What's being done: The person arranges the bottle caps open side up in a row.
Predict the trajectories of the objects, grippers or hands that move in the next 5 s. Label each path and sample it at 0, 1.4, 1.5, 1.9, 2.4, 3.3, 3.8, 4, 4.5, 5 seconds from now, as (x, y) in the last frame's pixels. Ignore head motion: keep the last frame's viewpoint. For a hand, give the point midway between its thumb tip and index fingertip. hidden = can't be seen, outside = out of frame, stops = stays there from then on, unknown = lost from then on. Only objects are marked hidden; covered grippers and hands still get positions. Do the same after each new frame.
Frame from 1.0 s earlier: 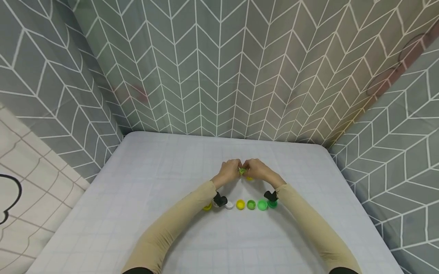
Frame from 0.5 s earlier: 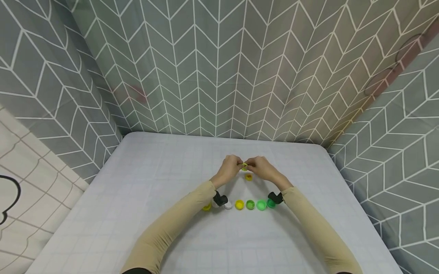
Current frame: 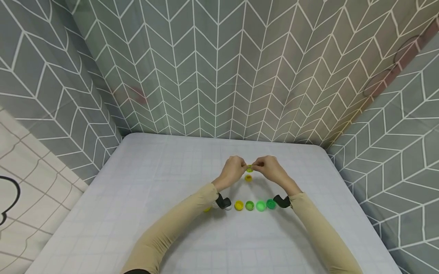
yellow-green bottle cap: (250, 169) (283, 194) (283, 195) (283, 201) (281, 204) stops
left hand: (247, 169) (277, 194) (278, 196) (279, 200) (277, 201) (265, 187) (251, 174) (249, 167) (246, 173) (246, 177)
right hand: (251, 169) (287, 195) (287, 197) (286, 201) (284, 202) (275, 190) (260, 176) (255, 172) (252, 175) (250, 178)

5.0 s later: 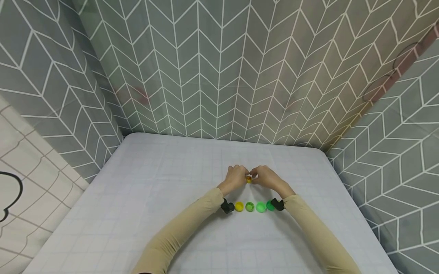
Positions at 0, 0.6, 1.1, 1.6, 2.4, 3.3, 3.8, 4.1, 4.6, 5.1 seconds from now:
small orange-yellow bottle cap: (249, 180) (249, 181) (251, 178) (253, 173) (253, 174) (267, 178) (289, 192) (294, 200) (293, 202) (291, 204)
left hand: (247, 178) (247, 182) (248, 181) (251, 175) (252, 174) (264, 179) (285, 192) (291, 201) (289, 204) (286, 202)
right hand: (250, 180) (249, 183) (250, 181) (252, 175) (254, 175) (268, 178) (290, 192) (296, 199) (295, 201) (293, 202)

